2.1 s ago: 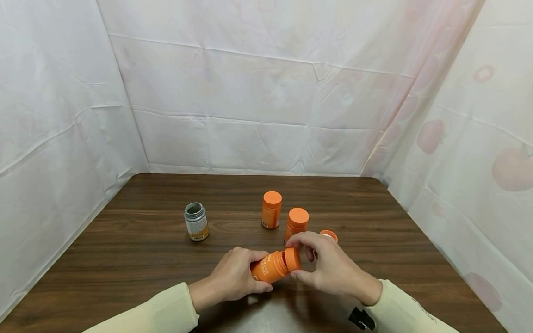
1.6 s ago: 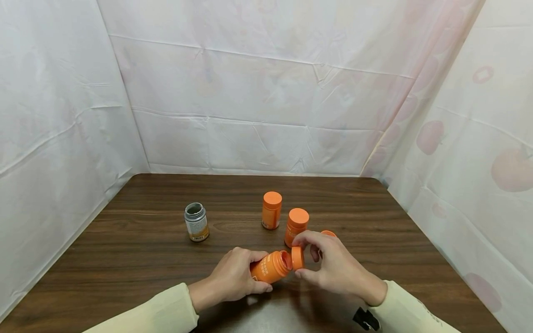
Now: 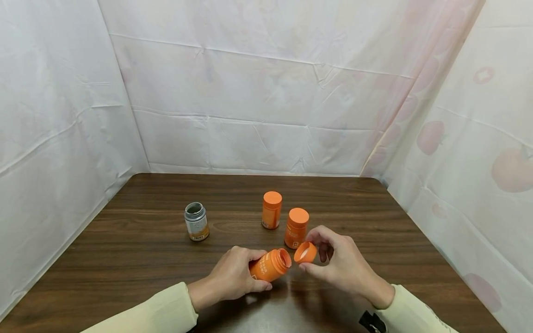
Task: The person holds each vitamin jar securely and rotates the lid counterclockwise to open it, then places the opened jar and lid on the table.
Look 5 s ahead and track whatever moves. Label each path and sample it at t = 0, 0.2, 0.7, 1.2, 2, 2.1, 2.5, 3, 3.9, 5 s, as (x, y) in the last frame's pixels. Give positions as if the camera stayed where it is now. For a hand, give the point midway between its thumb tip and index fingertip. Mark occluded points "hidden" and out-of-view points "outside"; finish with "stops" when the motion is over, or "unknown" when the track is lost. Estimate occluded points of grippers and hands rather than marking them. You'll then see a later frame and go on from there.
orange vitamin jar: (271, 265) (270, 265) (270, 265) (264, 260) (246, 246) (244, 244) (233, 242) (221, 241) (210, 240) (198, 240)
orange lid with white liner: (306, 253) (305, 253) (310, 254) (318, 251) (329, 242) (331, 242) (337, 236) (343, 232) (349, 236) (348, 240)
left hand: (272, 279) (272, 279) (271, 278) (267, 271) (250, 254) (247, 253) (236, 250) (225, 248) (215, 247) (202, 246)
right hand: (302, 258) (302, 258) (308, 260) (319, 255) (331, 246) (332, 245) (339, 239) (345, 235) (350, 239) (351, 238)

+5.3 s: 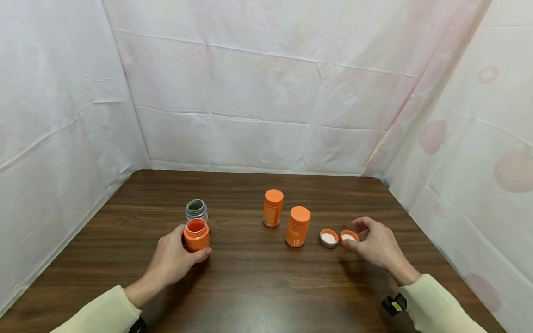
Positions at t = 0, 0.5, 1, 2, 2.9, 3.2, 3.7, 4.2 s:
left hand: (199, 242) (196, 243) (195, 240) (205, 219) (245, 227) (254, 228) (262, 222) (265, 214)
right hand: (347, 235) (341, 238) (337, 241) (328, 251) (315, 258) (313, 265) (307, 273) (305, 278)

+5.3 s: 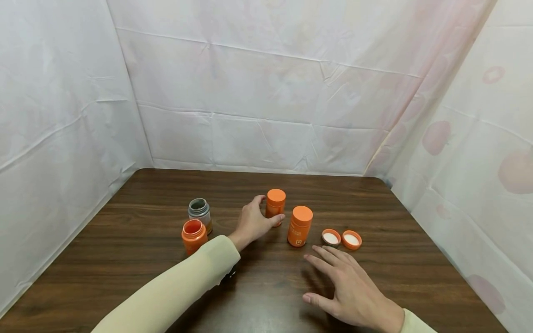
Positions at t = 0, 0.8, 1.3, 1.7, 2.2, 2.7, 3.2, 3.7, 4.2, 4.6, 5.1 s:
orange vitamin jar with orange lid: (276, 206) (274, 208) (268, 212) (267, 218) (264, 223) (261, 232) (261, 239) (261, 248) (265, 255) (270, 261) (274, 265)
left hand: (273, 206) (276, 207) (270, 209) (268, 215) (266, 220) (264, 229) (264, 238) (264, 248) (268, 258) (273, 266) (278, 273)
right hand: (304, 278) (304, 278) (305, 277) (305, 276) (304, 274) (302, 271) (301, 267) (300, 265) (297, 265) (295, 264) (289, 264)

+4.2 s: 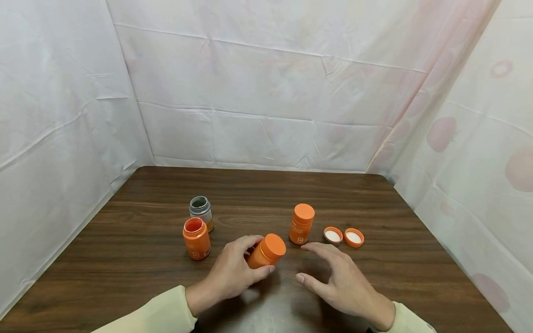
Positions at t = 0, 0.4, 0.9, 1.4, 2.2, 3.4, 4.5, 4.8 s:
orange vitamin jar with orange lid: (266, 253) (271, 260) (276, 264) stops
left hand: (269, 257) (275, 265) (280, 271) (281, 273) (281, 277) stops
right hand: (298, 263) (296, 263) (290, 263) (284, 266) stops

